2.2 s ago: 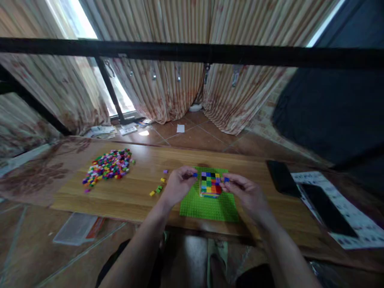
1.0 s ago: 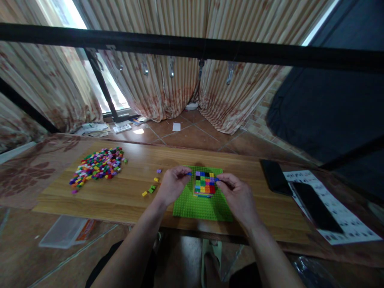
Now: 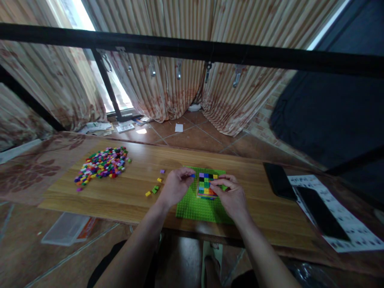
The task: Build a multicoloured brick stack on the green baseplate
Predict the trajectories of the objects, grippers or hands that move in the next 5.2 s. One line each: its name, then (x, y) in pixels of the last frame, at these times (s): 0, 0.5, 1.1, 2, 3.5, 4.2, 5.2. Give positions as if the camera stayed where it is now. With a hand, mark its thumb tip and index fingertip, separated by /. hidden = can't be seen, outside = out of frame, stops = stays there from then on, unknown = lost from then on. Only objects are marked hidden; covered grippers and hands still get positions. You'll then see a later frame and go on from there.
blue brick: (193, 176) (201, 180) hidden hidden hidden hidden hidden
yellow brick: (160, 180) (160, 180) (160, 180) (160, 180) (160, 180) (160, 180) (170, 174)
left hand: (194, 180)/(198, 177) (202, 183)/(208, 175) (206, 183)/(210, 175) (210, 182)/(205, 178) (208, 180)/(198, 174) (153, 196)/(153, 193) (158, 180)/(162, 181)
right hand: (212, 184)/(211, 184) (225, 178)/(222, 175) (218, 188)/(214, 188) (213, 186)/(213, 186) (220, 179)/(223, 180) (161, 191)/(152, 189) (174, 183)/(169, 183)

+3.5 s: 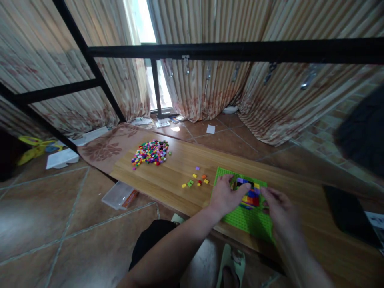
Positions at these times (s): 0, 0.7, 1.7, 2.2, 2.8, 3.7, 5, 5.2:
yellow brick: (194, 176) (194, 176) (207, 171) (213, 169) (232, 173) (234, 172) (239, 173) hidden
yellow brick: (206, 182) hidden (206, 179) (228, 185) (263, 194) (261, 194) hidden hidden
left hand: (249, 185)/(235, 177) (188, 188)/(187, 185) (193, 174)/(196, 176) (211, 170)/(214, 169) (231, 174)/(233, 172) (231, 173)/(236, 172) (237, 173)/(241, 173) (251, 184)/(253, 175)
right hand: (262, 187)/(265, 190) (197, 185)/(189, 181) (208, 180)/(203, 180) (248, 181)/(243, 176) (265, 198)/(259, 191) (261, 197)/(257, 189) (267, 193)/(259, 188) (278, 193)/(272, 185)

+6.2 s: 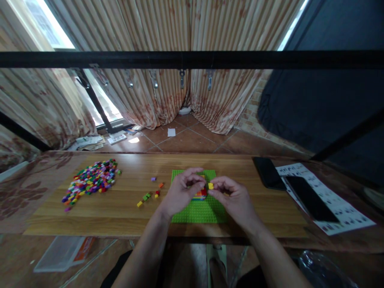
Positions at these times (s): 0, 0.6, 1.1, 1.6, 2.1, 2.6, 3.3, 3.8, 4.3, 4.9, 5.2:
lime green brick: (145, 198) (145, 198) (145, 198) (145, 198) (145, 198) (145, 198) (144, 195) (143, 192) (164, 188) (180, 189) (182, 191)
lime green brick: (148, 195) (148, 195) (148, 195) (148, 195) (148, 195) (148, 195) (147, 198) (149, 190) (180, 183) (203, 183) (209, 181)
left hand: (205, 184)/(204, 171) (200, 181)/(192, 169) (201, 182)/(194, 171) (204, 183)/(195, 170) (193, 175)/(184, 166) (144, 191)/(145, 186) (144, 201)/(147, 200) (146, 196)/(146, 195) (166, 196)/(166, 189) (183, 194)/(182, 190) (183, 195)/(184, 192)
right hand: (210, 191)/(210, 187) (206, 191)/(205, 187) (208, 188)/(205, 184) (205, 188)/(207, 183) (217, 177)/(218, 177) (182, 195)/(177, 194) (152, 200)/(144, 197) (150, 193)/(144, 190) (180, 187)/(179, 179) (202, 186)/(200, 181) (209, 185)/(206, 180)

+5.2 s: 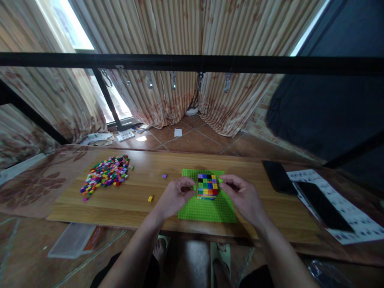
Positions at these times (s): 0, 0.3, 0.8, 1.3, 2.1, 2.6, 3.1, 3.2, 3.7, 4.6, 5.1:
lime green brick: (221, 181) (222, 187) (218, 189) (217, 190) (216, 190) (217, 190) (217, 191) (217, 190) (218, 191) hidden hidden
left hand: (195, 192)/(196, 189) (202, 193)/(205, 189) (213, 193)/(216, 188) (212, 194)/(216, 188) (213, 194)/(213, 190) (213, 194)/(215, 192) (214, 193)/(218, 192) (215, 193)/(217, 192) (216, 193)/(217, 193) (215, 195)/(218, 191) (153, 176)/(156, 171)
right hand: (221, 184)/(218, 180) (223, 191)/(219, 187) (220, 193)/(216, 190) (219, 194)/(215, 189) (221, 191)/(216, 184) (221, 190)/(216, 183) (219, 190)/(216, 184) (219, 190)/(216, 184) (218, 189)/(217, 186) (218, 186)/(218, 189) (198, 187)/(192, 184)

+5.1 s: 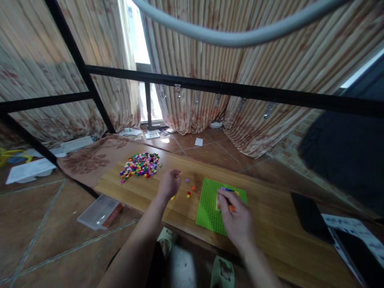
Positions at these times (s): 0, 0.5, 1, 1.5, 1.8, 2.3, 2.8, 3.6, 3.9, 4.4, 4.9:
light purple brick: (187, 181) (187, 181) (188, 180) (189, 179) (195, 181) (201, 180) (203, 183) (215, 190) (227, 197) (235, 192) (223, 188)
orange brick: (193, 188) (192, 188) (193, 188) (193, 188) (198, 185) (203, 184) (205, 185) (219, 192) (231, 198) (240, 196) (242, 197)
left hand: (179, 176)/(181, 172) (179, 183)/(185, 178) (183, 180)/(186, 181) (189, 182)/(195, 181) (196, 180)/(200, 182) (203, 183)/(203, 178) (205, 187)/(208, 179) (221, 193)/(220, 189) (232, 199)/(232, 194) (241, 198)/(239, 193) (226, 187)/(224, 185)
right hand: (222, 197)/(217, 193) (197, 191)/(190, 186) (194, 190)/(190, 190) (196, 189)/(193, 189) (200, 187)/(198, 186) (204, 187)/(203, 182) (208, 189)/(205, 180) (220, 195)/(214, 192) (231, 203)/(227, 199) (238, 202)/(236, 194) (239, 201)/(240, 198)

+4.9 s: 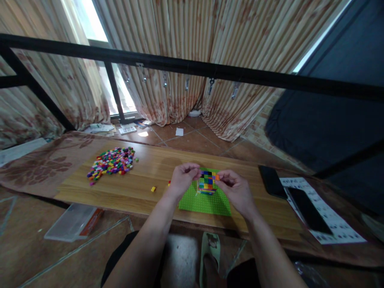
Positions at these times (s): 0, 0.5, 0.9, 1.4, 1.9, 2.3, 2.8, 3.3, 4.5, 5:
light purple brick: (199, 172) (197, 177) (199, 180) (201, 183) hidden hidden hidden hidden hidden hidden
orange brick: (217, 177) (212, 186) (211, 186) (210, 185) (210, 186) (210, 185) (209, 178) (212, 185) hidden (211, 186)
left hand: (202, 170)/(201, 169) (198, 177)/(199, 178) (202, 181)/(202, 187) (204, 184)/(204, 187) (205, 185)/(204, 187) (205, 185)/(207, 190) (211, 179)/(205, 183) (211, 183)/(208, 191) (210, 189)/(216, 193) (202, 176)/(205, 180)
right hand: (215, 181)/(216, 178) (214, 188)/(211, 185) (213, 188)/(210, 185) (215, 188)/(213, 182) (212, 188)/(208, 185) (212, 186)/(207, 184) (211, 181)/(206, 176) (212, 187)/(209, 184) (212, 182)/(213, 177) (213, 180)/(217, 177)

